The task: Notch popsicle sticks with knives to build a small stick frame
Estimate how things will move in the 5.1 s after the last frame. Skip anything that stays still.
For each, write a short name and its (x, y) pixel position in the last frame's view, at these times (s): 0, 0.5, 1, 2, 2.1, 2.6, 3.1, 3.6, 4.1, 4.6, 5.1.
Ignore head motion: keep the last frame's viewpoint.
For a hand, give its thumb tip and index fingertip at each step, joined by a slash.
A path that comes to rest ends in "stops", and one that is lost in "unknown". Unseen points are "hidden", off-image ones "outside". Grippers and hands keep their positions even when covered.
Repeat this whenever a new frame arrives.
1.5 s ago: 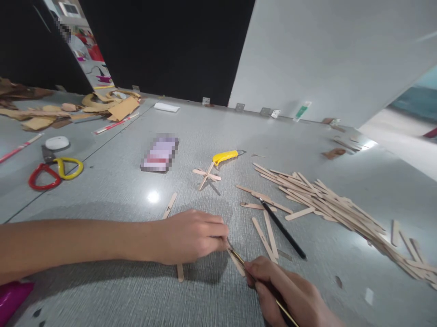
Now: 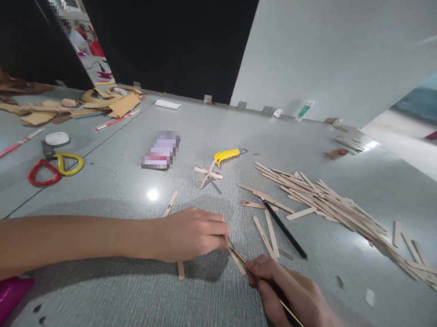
wooden popsicle stick: (234, 255) (233, 256) (233, 256) (233, 255) (232, 255) (232, 255) (232, 254) (233, 254) (230, 251) (237, 250) (244, 272)
slim gold metal utility knife: (266, 285) (265, 285) (265, 285) (267, 291) (267, 291) (265, 291) (268, 294) (270, 295) (290, 285) (308, 265) (300, 265)
left hand: (237, 232)/(240, 236) (237, 232)/(240, 236) (237, 232)/(240, 237) (234, 231)/(240, 239) (234, 231)/(241, 238) (233, 232)/(239, 236) (233, 233)/(240, 236) (233, 230)/(239, 237) (228, 238)/(244, 235) (231, 224)/(240, 231) (235, 269)/(238, 272)
right hand: (277, 267)/(265, 274) (277, 269)/(264, 275) (276, 265)/(263, 270) (274, 267)/(264, 277) (274, 269)/(261, 275) (281, 270)/(266, 279) (285, 277)/(275, 290) (285, 281)/(275, 292) (293, 258)/(281, 264) (306, 235)/(287, 217) (294, 236)/(277, 219)

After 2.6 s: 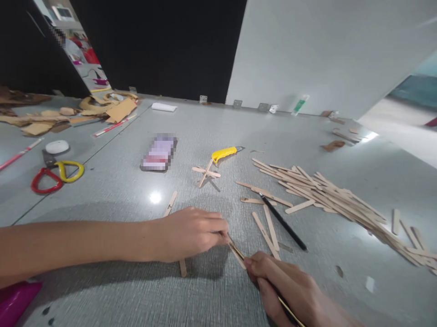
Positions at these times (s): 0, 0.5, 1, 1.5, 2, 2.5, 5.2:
wooden popsicle stick: (234, 251) (233, 250) (234, 250) (231, 247) (237, 246) (244, 265) (228, 255)
slim gold metal utility knife: (266, 283) (269, 286) (270, 287) (290, 277) (306, 256) (300, 256) hidden
left hand: (234, 229)/(240, 233) (234, 230)/(241, 233) (233, 227)/(240, 234) (229, 235)/(244, 231) (231, 220)/(240, 228) (235, 263)/(238, 266) (236, 232)/(222, 238)
right hand: (281, 263)/(267, 272) (284, 269)/(275, 282) (285, 272)/(275, 284) (293, 250)/(281, 257) (304, 227)/(285, 211) (293, 229)/(276, 214) unknown

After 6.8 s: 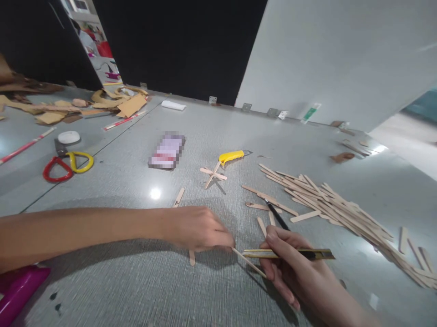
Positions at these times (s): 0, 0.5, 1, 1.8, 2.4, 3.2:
wooden popsicle stick: (244, 259) (235, 271) (234, 269) (234, 272) (233, 267) (254, 249)
slim gold metal utility knife: (288, 254) (292, 283) (265, 298) (266, 303) (270, 300) (272, 242)
left hand: (242, 236)/(241, 237) (244, 247)/(235, 235) (242, 246)/(234, 234) (242, 246)/(235, 238) (243, 246)/(233, 237) (257, 229)/(248, 236)
right hand: (277, 222)/(278, 253) (270, 245)/(279, 276) (267, 273)/(272, 296) (263, 271)/(268, 296) (260, 263)/(267, 286) (296, 213)/(276, 225)

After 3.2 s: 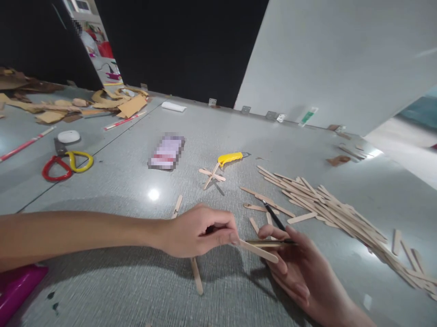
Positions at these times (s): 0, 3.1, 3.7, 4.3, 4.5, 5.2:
wooden popsicle stick: (251, 249) (241, 264) (240, 255) (238, 249) (238, 246) (239, 250)
slim gold metal utility knife: (270, 243) hidden (301, 285) (274, 239) (279, 237) (281, 244)
left hand: (255, 229)/(246, 236) (241, 249)/(233, 247) (244, 235)/(240, 239) (243, 238)/(239, 240) stops

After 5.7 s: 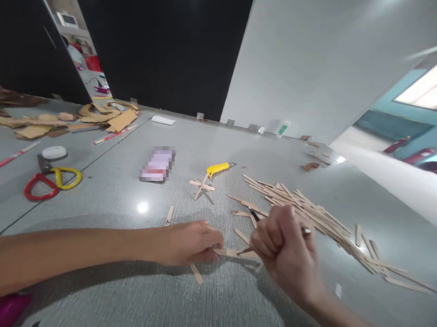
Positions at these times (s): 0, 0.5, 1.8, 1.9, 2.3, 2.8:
slim gold metal utility knife: (273, 242) (270, 230) (259, 241) (261, 238) (258, 235) (241, 223)
left hand: (232, 245)/(233, 241) (237, 268)/(238, 235) (232, 241)/(222, 240) (231, 241)/(223, 240) (235, 240)/(222, 241) (233, 225)/(215, 236)
right hand: (291, 192)/(290, 233) (293, 182)/(290, 221) (279, 194)/(277, 235) (279, 195)/(278, 235) (270, 189)/(272, 223) (251, 201)/(255, 216)

